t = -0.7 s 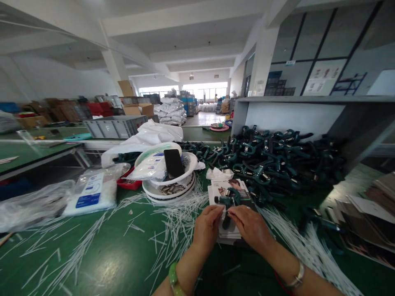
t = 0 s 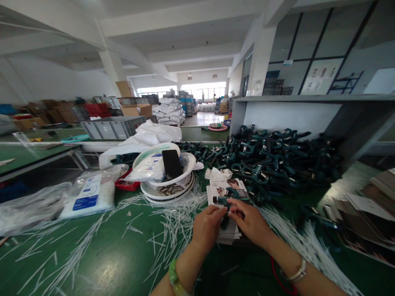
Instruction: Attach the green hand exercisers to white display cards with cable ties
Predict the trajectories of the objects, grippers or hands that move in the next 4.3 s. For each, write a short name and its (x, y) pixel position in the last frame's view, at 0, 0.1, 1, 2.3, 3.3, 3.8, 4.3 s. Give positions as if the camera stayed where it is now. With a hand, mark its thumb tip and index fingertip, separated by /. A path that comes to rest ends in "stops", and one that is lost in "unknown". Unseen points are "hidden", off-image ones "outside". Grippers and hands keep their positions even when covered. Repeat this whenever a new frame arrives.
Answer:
green hand exerciser tied to display card: (229, 200) (229, 199) (229, 200) (234, 202) (237, 208) (238, 207) (241, 209)
red-handled scissors: (275, 267) (275, 267) (275, 267) (275, 267) (278, 254) (319, 261) (275, 219)
left hand: (221, 215)/(228, 209) (223, 214)/(229, 209) (227, 214)/(230, 211) (228, 217)/(226, 211) (231, 212)/(230, 207) (239, 206)/(236, 208) (240, 206)/(237, 208)
right hand: (230, 213)/(226, 201) (229, 213)/(225, 202) (236, 206)/(235, 211) (240, 223)/(237, 227) (293, 277)/(280, 252) (318, 267)/(299, 247) (293, 230)/(285, 228)

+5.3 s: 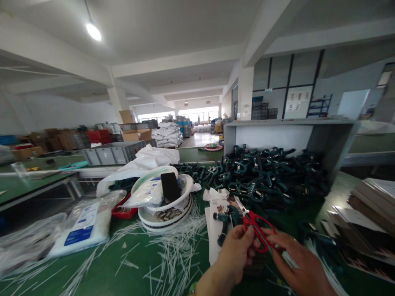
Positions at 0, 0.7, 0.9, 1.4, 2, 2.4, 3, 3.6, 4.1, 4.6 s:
red-handled scissors: (252, 222) (254, 224) (268, 228) (255, 228) (247, 224) (248, 224) (247, 226) (245, 229) (238, 227) (237, 223)
left hand: (255, 225)/(257, 237) (259, 236)/(257, 246) (233, 223)/(232, 230) (236, 228)/(231, 226) (228, 224)/(228, 228) (228, 225)/(228, 230) (218, 219)/(219, 221) (222, 232)/(222, 231) stops
right hand: (275, 247)/(268, 239) (260, 242)/(262, 226) (260, 239)/(260, 220) (261, 233)/(249, 217) (244, 223)/(248, 229) (246, 220)/(247, 229) unknown

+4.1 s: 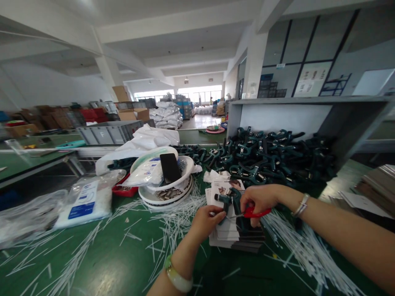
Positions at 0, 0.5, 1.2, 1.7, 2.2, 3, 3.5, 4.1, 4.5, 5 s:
green hand exerciser tied to display card: (231, 206) (230, 205) (232, 205) (178, 224) (111, 248) stops
red-handled scissors: (249, 214) (248, 209) (270, 215) (302, 219) (318, 220) stops
printed white display card: hidden hidden hidden (234, 213) (234, 213) (235, 212) (235, 199) (237, 198) (238, 208) (248, 223)
white cable tie: hidden hidden hidden hidden hidden (276, 211) (253, 226) (258, 227) (249, 225) (247, 231)
right hand: (257, 229)/(247, 216) (250, 223)/(240, 214) (267, 226)/(257, 217) (296, 219)/(287, 217) (279, 224)/(281, 227) (274, 210)/(275, 216) (251, 225)/(256, 232) (253, 221)/(259, 229) (247, 206)/(249, 218) (252, 209)/(245, 205)

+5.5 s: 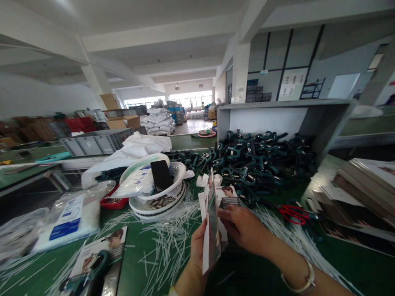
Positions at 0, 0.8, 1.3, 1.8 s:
printed white display card: (212, 223) (217, 226) (233, 224) (229, 218)
left hand: (210, 219)/(214, 221) (210, 221)/(216, 225) (218, 222)/(220, 226) (218, 220)/(222, 218)

